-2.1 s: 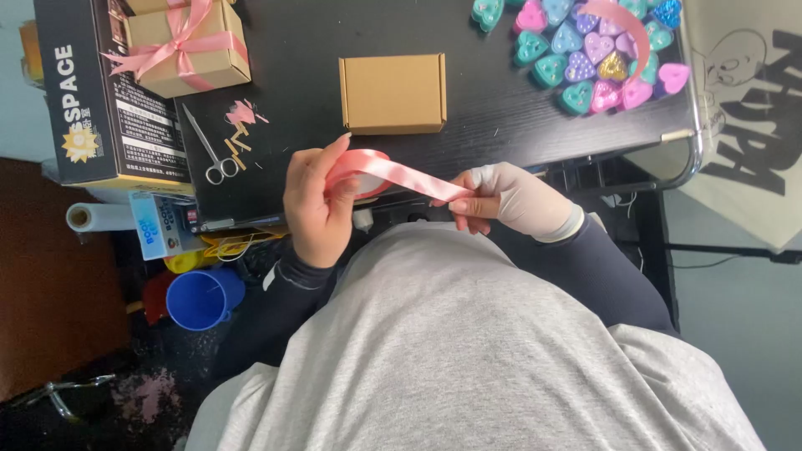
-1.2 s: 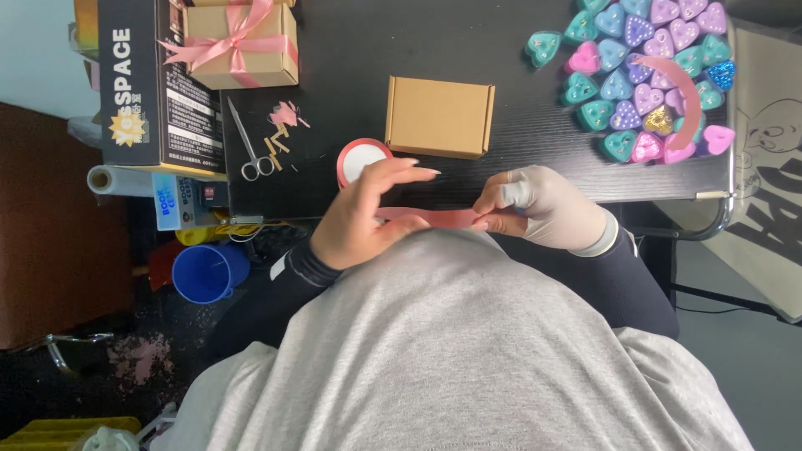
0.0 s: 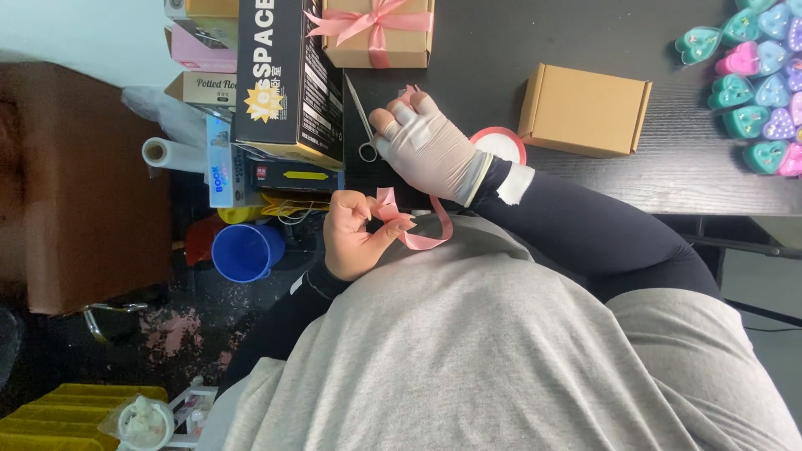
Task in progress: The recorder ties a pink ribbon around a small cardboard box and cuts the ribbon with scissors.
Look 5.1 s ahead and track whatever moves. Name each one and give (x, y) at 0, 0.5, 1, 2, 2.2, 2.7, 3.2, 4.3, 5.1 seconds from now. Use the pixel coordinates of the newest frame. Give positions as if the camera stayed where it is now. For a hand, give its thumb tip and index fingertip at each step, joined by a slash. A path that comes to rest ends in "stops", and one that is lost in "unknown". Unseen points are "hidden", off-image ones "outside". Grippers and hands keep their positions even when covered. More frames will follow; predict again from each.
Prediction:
small metal scissors: (363, 123) (472, 148) (538, 192) (581, 232) (574, 228) (573, 226) (571, 227) (571, 232) (572, 237)
length of pink satin ribbon: (426, 242) (461, 232) (517, 226) (528, 222) (530, 225) (538, 210) (541, 213) (541, 215) (541, 222)
left hand: (403, 223)/(369, 210) (442, 184)/(443, 182) (543, 211)/(548, 213) (536, 205)/(563, 175) (544, 216)/(566, 186) (547, 223)/(578, 194) (547, 228)/(582, 200) (548, 233)/(582, 208) (543, 248)/(585, 217)
right hand: (396, 150)/(387, 138) (519, 155)/(536, 156) (561, 245)/(543, 248) (591, 281)/(623, 268) (586, 273)/(614, 261) (586, 265)/(607, 257) (587, 271)/(614, 260) (580, 272)/(613, 268) (588, 271)/(625, 264)

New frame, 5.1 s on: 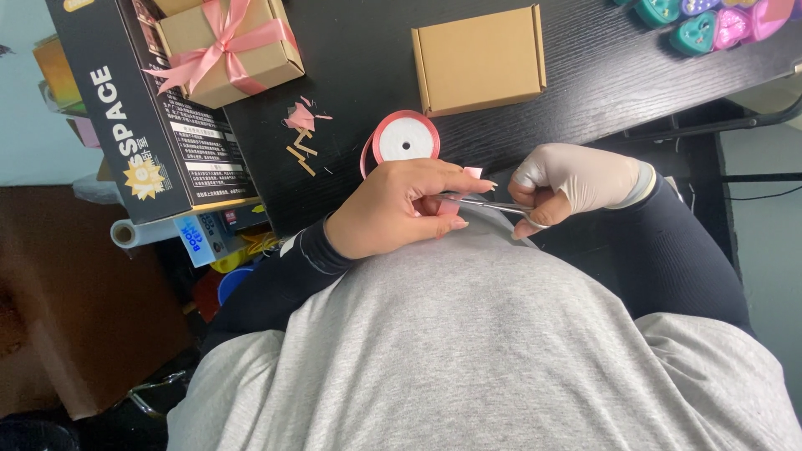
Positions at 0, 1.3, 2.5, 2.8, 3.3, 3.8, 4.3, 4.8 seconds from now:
pink ribbon spool: (406, 140) (406, 140) (398, 161) (412, 164) (326, 146) (341, 121) (397, 140) (386, 120)
small metal scissors: (491, 205) (505, 157) (562, 118) (606, 119) (727, 68) outside outside outside
length of pink satin ribbon: (446, 205) (411, 210) (477, 199) (485, 190) (497, 136) (569, 70) (625, 96) (602, 90)
left hand: (458, 230)/(485, 186) (415, 159)/(389, 86) (425, 175)/(409, 137) (431, 188)/(420, 124) (264, 134)/(314, 100) (293, 141)/(309, 106) (345, 146)/(352, 111) (360, 147)/(355, 129)
right hand: (524, 231)/(556, 213) (485, 194)/(492, 154) (498, 162)/(508, 131) (539, 160)/(542, 132) (650, 95)/(665, 74) outside outside outside

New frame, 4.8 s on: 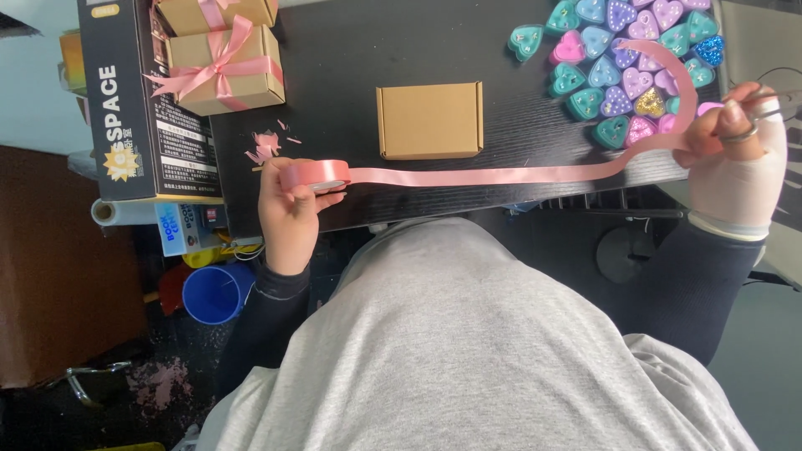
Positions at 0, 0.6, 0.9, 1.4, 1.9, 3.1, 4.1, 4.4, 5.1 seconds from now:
pink ribbon spool: (315, 177) (295, 173) (297, 179) (310, 183) (371, 199) (370, 207) (359, 205) (349, 191) (268, 189)
small metal scissors: (764, 115) (771, 113) (743, 131) (760, 126) (575, 84) (488, 148) (439, 166) (462, 161) (743, 133)
length of pink satin ribbon: (526, 175) (521, 162) (515, 166) (523, 166) (447, 192) (449, 235) (450, 235) (455, 222) (538, 168)
left hand: (301, 190)/(306, 168) (309, 180)/(288, 165) (314, 186)/(289, 172) (317, 194)/(296, 176) (367, 214)/(370, 182) (397, 223)/(368, 193) (390, 226)/(359, 193) (374, 215)/(339, 172) (283, 204)/(229, 132)
right hand: (729, 117)/(734, 117) (733, 116)/(740, 122) (703, 144)/(713, 139) (712, 133)/(720, 135) (571, 126)/(488, 123) (447, 201)/(463, 165) (427, 214)/(421, 180) (442, 208)/(445, 170) (688, 155)/(715, 136)

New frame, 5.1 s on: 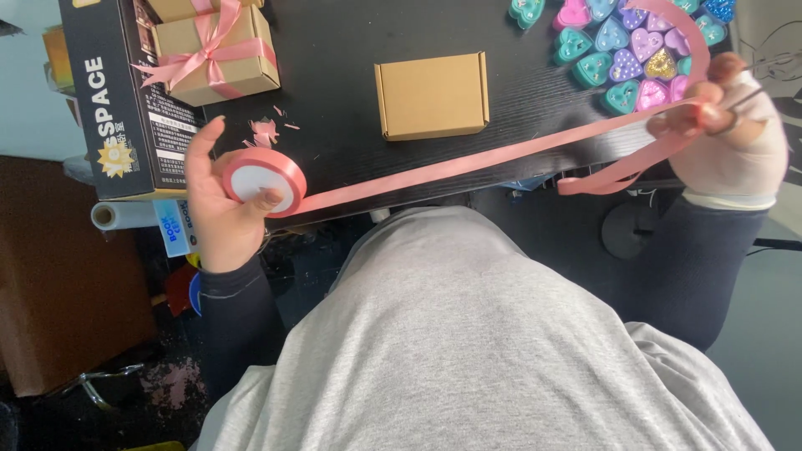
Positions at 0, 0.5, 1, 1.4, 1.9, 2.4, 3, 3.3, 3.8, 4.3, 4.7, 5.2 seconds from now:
pink ribbon spool: (263, 183) (305, 177) (403, 181) (353, 171) (261, 176) (244, 174) (315, 176) (363, 166) (358, 159) (333, 164) (300, 164) (267, 172)
small metal scissors: (752, 95) (737, 79) (542, 105) (596, 64) (761, 95) (764, 98) (647, 105) (495, 99) (461, 110) (494, 114) (613, 86) (753, 77)
length of pink satin ribbon: (539, 145) (529, 117) (469, 176) (490, 141) (558, 134) (564, 137) (497, 127) (447, 190) (433, 205) (444, 187) (511, 149) (572, 134)
left hand: (280, 197)/(220, 127) (318, 194)/(278, 132) (419, 199)/(407, 135) (371, 191)/(342, 125) (274, 186)/(245, 146) (255, 186)/(230, 157) (327, 191)/(295, 153) (374, 186)/(346, 146) (371, 183)/(337, 142) (344, 186)/(314, 132) (310, 178)/(275, 132) (277, 187)/(246, 144)
right hand: (694, 123)/(722, 101) (663, 132)/(681, 84) (501, 159)/(503, 114) (537, 133)/(542, 94) (704, 123)/(736, 106) (706, 119)/(741, 104) (577, 162)/(596, 112) (444, 173)/(426, 142) (421, 176)/(425, 140) (455, 175)/(457, 138) (553, 147)/(561, 112) (671, 118)/(709, 94)

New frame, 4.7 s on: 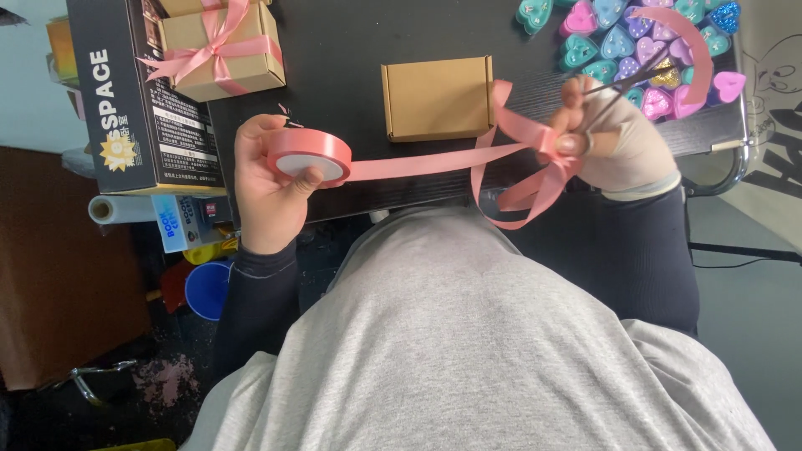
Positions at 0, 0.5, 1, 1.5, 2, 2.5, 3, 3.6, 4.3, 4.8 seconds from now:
pink ribbon spool: (308, 157) (274, 164) (266, 180) (305, 177) (328, 175) (329, 187) (329, 181) (349, 216) stops
small metal scissors: (623, 88) (760, 83) (751, 47) (742, 7) (676, 58) (609, 111) (417, 204) (404, 207) stops
length of pink satin ribbon: (520, 148) (580, 135) (613, 77) (604, 71) (573, 41) (546, 70) (535, 70) (527, 67) stops
left hand: (318, 172)/(284, 124) (284, 180)/(253, 135) (290, 199)/(256, 158) (321, 193)/(298, 161) (342, 188)/(325, 162) (350, 195)/(327, 176) (358, 188)/(317, 182) (373, 213)/(336, 216) stops
right hand: (561, 148)/(570, 112) (677, 122)/(716, 100) (686, 71)/(722, 50) (682, 44)/(704, 7) (668, 13)/outside (609, 160)/(587, 179) (429, 232)/(458, 260) (409, 241)/(433, 262) (416, 232)/(443, 259) (416, 235)/(442, 259)

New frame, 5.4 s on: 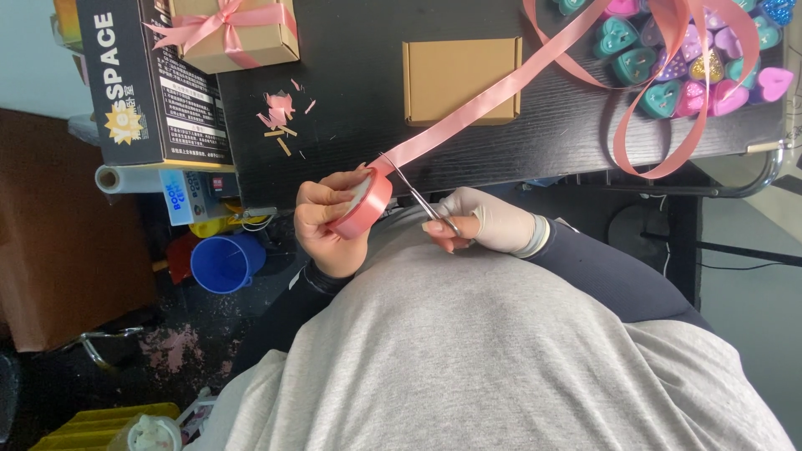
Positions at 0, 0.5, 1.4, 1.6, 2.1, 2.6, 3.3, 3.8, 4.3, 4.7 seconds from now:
pink ribbon spool: (360, 205) (360, 204) (362, 209) (358, 205) (359, 205) (344, 201) (344, 204) (347, 207) (278, 179) (251, 177)
small metal scissors: (417, 197) (420, 193) (416, 194) (416, 195) (414, 192) (412, 190) (413, 193) (413, 192) (420, 182) (440, 163)
left hand: (385, 201)/(350, 205) (385, 201)/(351, 204) (385, 207)/(351, 208) (381, 203)/(346, 206) (383, 201)/(348, 203) (367, 198)/(327, 198) (371, 198)/(332, 203) (372, 203)/(334, 206) (307, 187)/(262, 177) (251, 173)/(213, 161)
right hand: (426, 228)/(454, 250) (433, 224)/(462, 247) (427, 225)/(456, 241) (427, 224)/(460, 238) (421, 229)/(452, 243) (422, 220)/(444, 237) (426, 224)/(458, 242) (425, 225)/(456, 242) (429, 222)/(449, 239) (437, 205)/(445, 226)

